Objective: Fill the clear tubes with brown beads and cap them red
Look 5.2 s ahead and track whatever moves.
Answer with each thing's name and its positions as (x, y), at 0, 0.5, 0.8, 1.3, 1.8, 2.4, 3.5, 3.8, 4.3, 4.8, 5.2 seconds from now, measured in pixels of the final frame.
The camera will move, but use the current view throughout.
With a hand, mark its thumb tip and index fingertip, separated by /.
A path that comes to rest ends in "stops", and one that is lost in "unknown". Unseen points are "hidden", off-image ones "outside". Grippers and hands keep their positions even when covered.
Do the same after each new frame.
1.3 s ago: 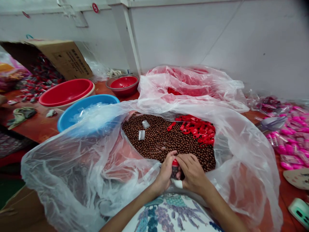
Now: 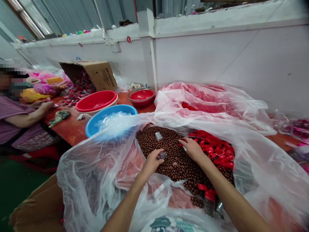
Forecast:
clear plastic tube: (162, 155) (174, 153) (178, 148) (181, 155) (187, 163) (188, 175) (190, 179) (189, 178) (188, 186) (188, 185) (186, 188)
red plastic cap: (182, 144) (205, 157) (213, 175) (206, 174) (206, 168) (196, 164) (194, 170) (190, 169) (187, 172) (187, 175) (187, 177)
left hand: (163, 160)/(165, 150) (175, 154)/(174, 150) (181, 151)/(180, 147) (183, 157)/(182, 150) (187, 167)/(188, 156) (188, 178)/(192, 169) (195, 182)/(199, 175) (193, 180)/(196, 175) (184, 166)/(195, 174) (181, 165)/(196, 169) (187, 170)/(197, 175)
right hand: (188, 146)/(180, 141) (202, 160)/(201, 154) (208, 176)/(209, 171) (206, 177)/(204, 168) (206, 171)/(206, 159) (198, 171)/(193, 158) (196, 178)/(193, 166) (195, 185)/(192, 166) (190, 192)/(189, 171) (192, 192)/(194, 176) (191, 194)/(193, 172)

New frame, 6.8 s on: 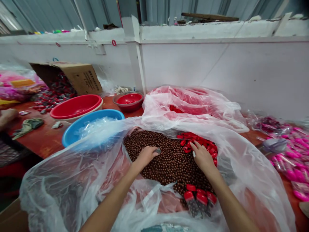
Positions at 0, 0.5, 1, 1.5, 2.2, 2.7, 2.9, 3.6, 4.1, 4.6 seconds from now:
clear plastic tube: (157, 151) (167, 153) (171, 149) (171, 152) (169, 167) (171, 167) (174, 166) (179, 167) (182, 175) (182, 179)
red plastic cap: hidden (194, 159) (200, 169) (197, 167) (195, 166) (195, 168) (195, 168) (199, 173) (190, 170) (185, 171)
left hand: (157, 154)/(159, 151) (170, 153)/(169, 154) (174, 152)/(173, 151) (172, 155)/(172, 151) (170, 170)/(170, 165) (173, 169)/(173, 167) (175, 167)/(176, 165) (177, 170)/(179, 163) (182, 178)/(183, 170) (183, 181)/(184, 173)
right hand: (199, 155)/(191, 144) (195, 161)/(191, 155) (196, 171)/(196, 166) (197, 172)/(195, 162) (195, 172)/(193, 165) (194, 176)/(194, 166) (194, 176)/(194, 165) (197, 174)/(203, 171) (191, 173)/(191, 166) (193, 179)/(188, 170)

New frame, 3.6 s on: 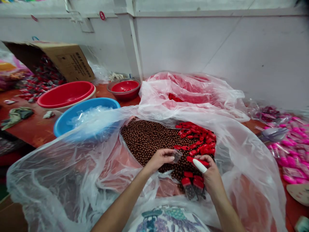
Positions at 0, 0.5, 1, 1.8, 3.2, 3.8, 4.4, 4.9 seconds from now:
clear plastic tube: (177, 157) (180, 164) (180, 168) (180, 173) (168, 174) (171, 176) (173, 182) (170, 184)
red plastic cap: (197, 162) (188, 160) (183, 161) (182, 165) (172, 171) (176, 169) (175, 172) (171, 174)
left hand: (175, 159)/(177, 153) (180, 167)/(181, 159) (181, 170)/(182, 162) (179, 175)/(183, 167) (176, 178)/(174, 163) (178, 176)/(176, 165) (171, 166)/(182, 175) (171, 168)/(176, 168)
right hand: (195, 163)/(200, 160) (189, 162)/(189, 155) (191, 168)/(186, 159) (188, 171)/(185, 166) (177, 175)/(171, 169) (181, 180)/(181, 162) (177, 187)/(175, 168) (185, 188)/(182, 169)

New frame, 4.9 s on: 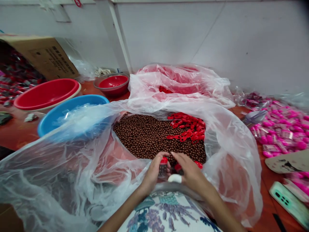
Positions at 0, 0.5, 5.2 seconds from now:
clear plastic tube: (163, 169) (181, 175) hidden
red plastic cap: (164, 161) (181, 168) hidden
right hand: (176, 172)/(173, 155) (196, 174)/(193, 158) (154, 127)/(148, 118)

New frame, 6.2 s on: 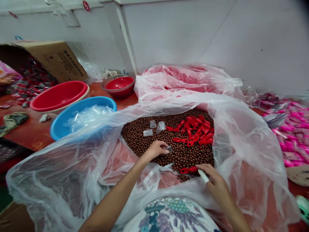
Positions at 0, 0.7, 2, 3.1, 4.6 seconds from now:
clear plastic tube: (169, 150) (169, 155) (174, 161) (171, 163) (173, 173)
red plastic cap: (190, 170) (191, 161) (179, 154) (180, 154) (173, 163)
left hand: (169, 153)/(169, 149) (169, 160)/(170, 151) (175, 163)/(175, 155) (168, 162)/(173, 157) (171, 157)/(177, 154)
right hand: (209, 183)/(196, 167) (196, 171)/(190, 161) (184, 162)/(180, 151) (185, 158)/(182, 152) (172, 178)/(171, 161)

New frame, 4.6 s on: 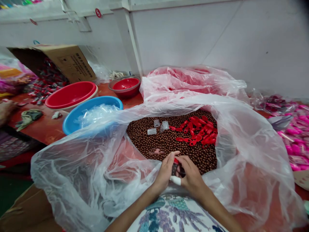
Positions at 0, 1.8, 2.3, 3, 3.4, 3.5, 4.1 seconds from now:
clear plastic tube: (176, 169) (176, 171) (178, 173) (181, 171) (190, 175) stops
red plastic cap: (176, 160) (176, 162) (179, 163) (184, 162) (191, 167) stops
clear plastic tube: (152, 131) (152, 131) (152, 131) (152, 131) (148, 131) (147, 131) (165, 143)
right hand: (174, 174)/(174, 158) (178, 176)/(175, 158) (179, 178)/(177, 159) (185, 176)/(183, 160) (197, 170)/(189, 157) (198, 165)/(187, 155) (200, 155)/(187, 145)

